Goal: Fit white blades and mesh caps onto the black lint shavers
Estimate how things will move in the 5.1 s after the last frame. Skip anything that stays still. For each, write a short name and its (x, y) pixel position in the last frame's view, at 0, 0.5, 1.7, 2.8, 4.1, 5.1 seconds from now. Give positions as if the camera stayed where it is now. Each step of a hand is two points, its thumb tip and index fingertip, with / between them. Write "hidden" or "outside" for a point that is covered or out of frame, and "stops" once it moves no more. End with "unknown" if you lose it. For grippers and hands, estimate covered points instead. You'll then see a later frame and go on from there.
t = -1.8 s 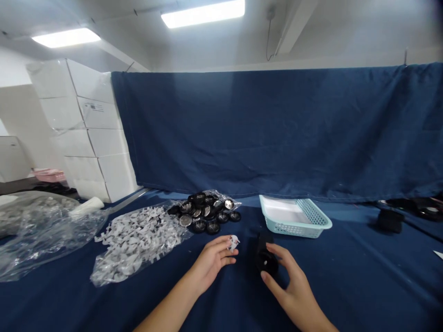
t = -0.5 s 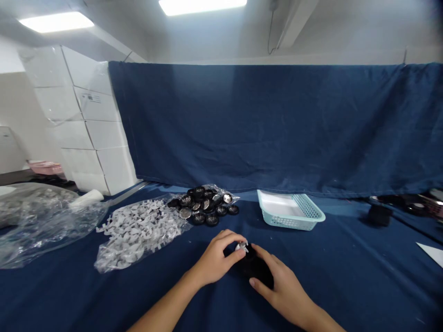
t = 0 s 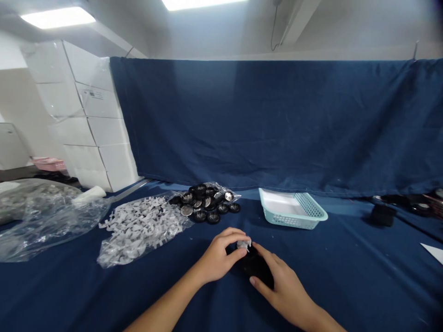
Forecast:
black lint shaver: (253, 264) (254, 265) (253, 264) (241, 291) stops
white plastic blade: (244, 244) (246, 248) (245, 248) (246, 256) stops
left hand: (247, 249)/(254, 241) (247, 249)/(254, 243) (245, 253)/(254, 247) (249, 263)/(258, 257) (248, 266)/(256, 256) (240, 263)/(254, 263)

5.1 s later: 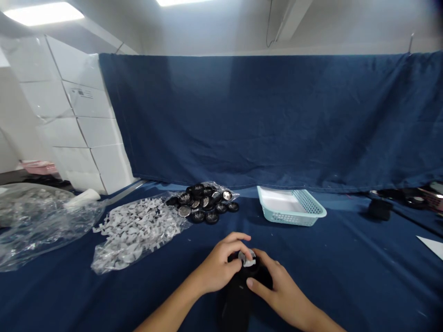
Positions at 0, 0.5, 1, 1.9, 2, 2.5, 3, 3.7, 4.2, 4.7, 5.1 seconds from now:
left hand: (239, 264)/(254, 264) (246, 261)/(252, 266) (247, 259)/(258, 261) (248, 262)/(257, 260) (248, 264)/(257, 260) (248, 260)/(256, 257) (246, 260)/(254, 257) (249, 260)/(253, 262) (243, 256)/(253, 263) (247, 255)/(250, 265) (241, 259)/(253, 262)

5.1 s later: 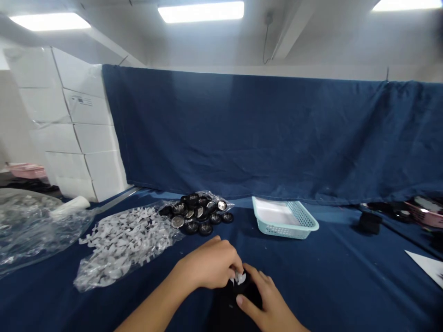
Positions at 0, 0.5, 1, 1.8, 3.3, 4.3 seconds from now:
black lint shaver: (229, 307) (228, 315) (229, 315) (229, 312) (230, 312) (231, 317)
left hand: (235, 276)/(246, 280) (241, 303)/(250, 278) (248, 310)/(251, 283) (237, 306)/(241, 271) (239, 299)/(241, 272) (248, 287)/(242, 287)

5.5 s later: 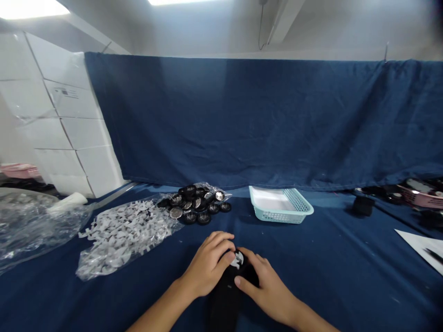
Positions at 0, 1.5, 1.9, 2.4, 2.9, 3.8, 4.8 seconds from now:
left hand: (234, 253)/(237, 255) (230, 251)/(234, 261) (236, 255)/(242, 256) (235, 263)/(239, 268) (237, 259)/(243, 259) (236, 260)/(239, 269) (232, 252)/(234, 264)

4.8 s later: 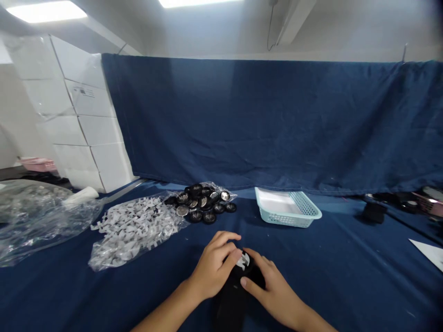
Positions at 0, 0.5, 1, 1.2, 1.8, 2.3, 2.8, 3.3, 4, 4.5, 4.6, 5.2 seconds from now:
left hand: (239, 251)/(241, 263) (244, 256)/(249, 256) (246, 262)/(248, 268) (239, 253)/(241, 263) (247, 266)/(249, 268) (242, 256)/(246, 258) (240, 257)/(241, 264) (245, 265)/(249, 262) (241, 259)/(243, 265) (242, 259)/(246, 261) (241, 258)/(246, 260) (245, 262)/(249, 257)

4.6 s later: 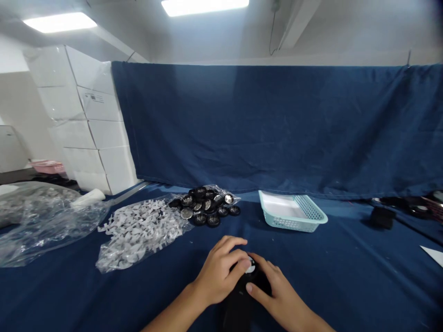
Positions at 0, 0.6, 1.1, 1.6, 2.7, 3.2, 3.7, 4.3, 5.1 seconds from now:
black lint shaver: (240, 298) (241, 298) (241, 298) (242, 301) hidden hidden (258, 287) (249, 303) (249, 302)
left hand: (248, 261)/(253, 263) (251, 265)/(255, 260) (249, 257)/(253, 270) (252, 264)/(254, 269) (249, 270)/(251, 270) (253, 273)/(254, 262) (251, 272)/(251, 263) (255, 276)/(251, 276) (256, 276)/(252, 266)

